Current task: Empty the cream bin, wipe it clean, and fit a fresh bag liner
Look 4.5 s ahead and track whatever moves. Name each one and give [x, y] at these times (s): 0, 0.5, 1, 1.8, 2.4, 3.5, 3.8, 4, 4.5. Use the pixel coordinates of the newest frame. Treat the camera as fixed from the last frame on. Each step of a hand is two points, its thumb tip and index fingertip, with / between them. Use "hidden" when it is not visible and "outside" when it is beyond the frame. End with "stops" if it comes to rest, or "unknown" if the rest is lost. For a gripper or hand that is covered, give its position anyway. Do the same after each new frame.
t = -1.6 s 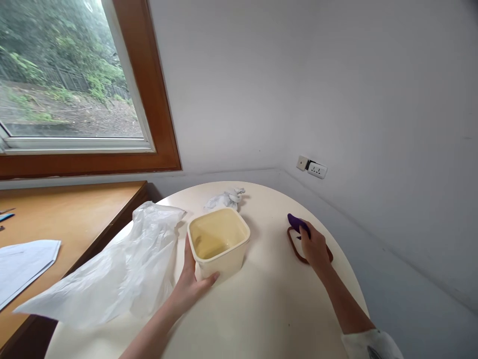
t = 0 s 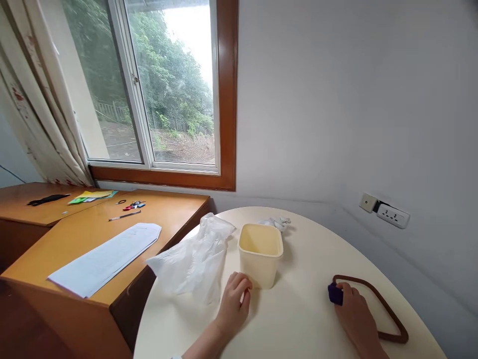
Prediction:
purple cloth: [335, 293] [335, 297] [302, 311] [273, 344] [285, 292] [257, 340] outside outside [282, 298]
brown bin rim ring: [370, 308] [369, 314] [327, 318] [287, 335] [283, 335] [287, 334] [286, 332] [282, 330] [280, 335]
left hand: [247, 288]/[253, 296] [254, 311]/[260, 311] [274, 304]/[277, 297] [271, 299]/[273, 296] [267, 299]/[273, 294] [267, 292]/[271, 292] [267, 293]/[265, 297] [268, 293]/[262, 298] [262, 284]/[263, 296]
right hand: [342, 300]/[336, 289] [342, 307]/[338, 293] [305, 318]/[300, 303] [268, 340]/[261, 334] [288, 290]/[282, 277] [267, 357]/[250, 349] outside outside [284, 302]/[276, 282]

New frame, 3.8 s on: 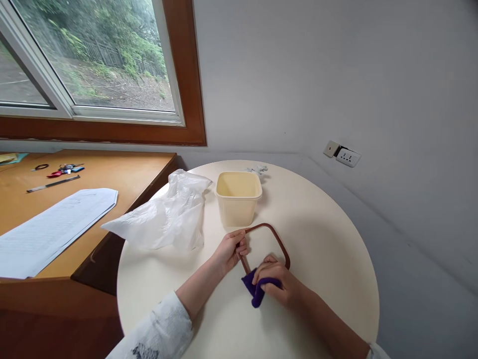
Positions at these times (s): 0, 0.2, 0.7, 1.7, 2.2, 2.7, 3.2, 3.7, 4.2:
purple cloth: [258, 288] [281, 278] [263, 232] [280, 266] [274, 285] [273, 288] [304, 235] [299, 230] [311, 234]
left hand: [247, 231]/[246, 235] [248, 232]/[243, 236] [242, 225]/[243, 234] [248, 229]/[251, 234] [248, 228]/[249, 233] [248, 228]/[242, 237] [247, 227]/[246, 231] [246, 227]/[247, 229] [243, 227]/[234, 236]
right hand: [265, 285]/[257, 296] [282, 277]/[285, 287] [264, 234]/[256, 221] [283, 276]/[276, 255] [284, 310]/[271, 276] [280, 272]/[268, 262] [314, 221]/[309, 217] [293, 229]/[295, 217] [285, 224]/[276, 224]

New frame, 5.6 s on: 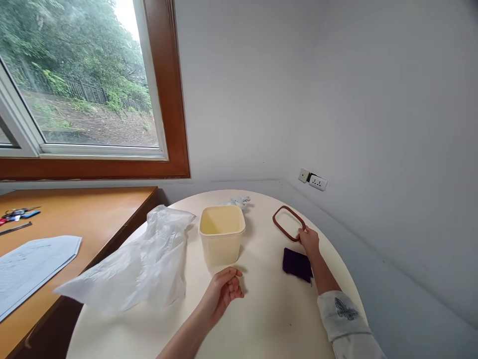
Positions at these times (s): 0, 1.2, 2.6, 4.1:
cream plastic bin: [222, 234] [222, 234] [211, 235] [227, 248]
brown bin rim ring: [289, 223] [285, 232] stops
translucent white bag liner: [142, 263] [142, 263] [142, 263] [170, 262]
small knotted white trash bag: [238, 202] [238, 202] [242, 208] [270, 213]
left hand: [236, 269]/[241, 276] [202, 257]/[196, 255] [198, 252]/[195, 238] [192, 243]/[178, 226]
right hand: [300, 230]/[297, 230] [300, 229]/[298, 224] [253, 205]/[253, 202] [281, 260]/[276, 258]

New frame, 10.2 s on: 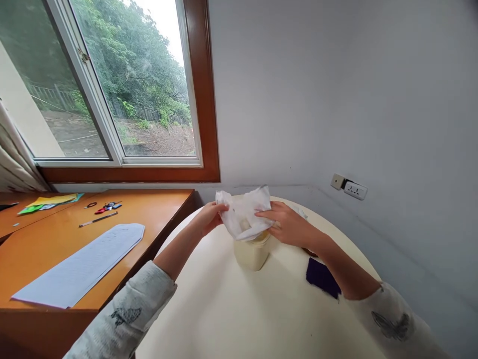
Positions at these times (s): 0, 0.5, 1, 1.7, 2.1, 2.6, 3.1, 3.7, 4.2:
cream plastic bin: [252, 251] [252, 251] [252, 251] [252, 247] [260, 275] [256, 267] [256, 268] [259, 271] [260, 271]
translucent white bag liner: [245, 214] [256, 240] [252, 244] [253, 259] [263, 297] [256, 283] [258, 293] [263, 292] [266, 289]
left hand: [229, 207]/[229, 205] [217, 251]/[215, 243] [201, 232]/[196, 220] [247, 229]/[245, 225] [247, 249]/[246, 244] [242, 231]/[239, 235] [233, 255]/[231, 245] [257, 295]/[228, 236] [249, 298]/[230, 236]
right hand: [272, 226]/[256, 218] [301, 277]/[290, 258] [323, 249]/[318, 243] [271, 229]/[267, 222] [281, 243]/[274, 237] [281, 234]/[280, 229] [287, 250]/[283, 246] [274, 293]/[283, 235] [282, 295]/[284, 237]

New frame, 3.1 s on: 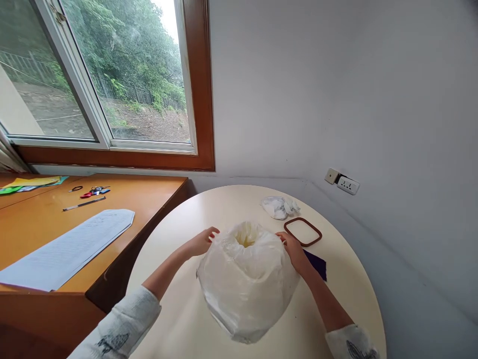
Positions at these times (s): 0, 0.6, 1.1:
left hand: [224, 243]/[222, 234] [246, 282]/[219, 224] [238, 284]/[221, 224]
right hand: [278, 240]/[275, 236] [262, 280]/[275, 225] [270, 282]/[276, 227]

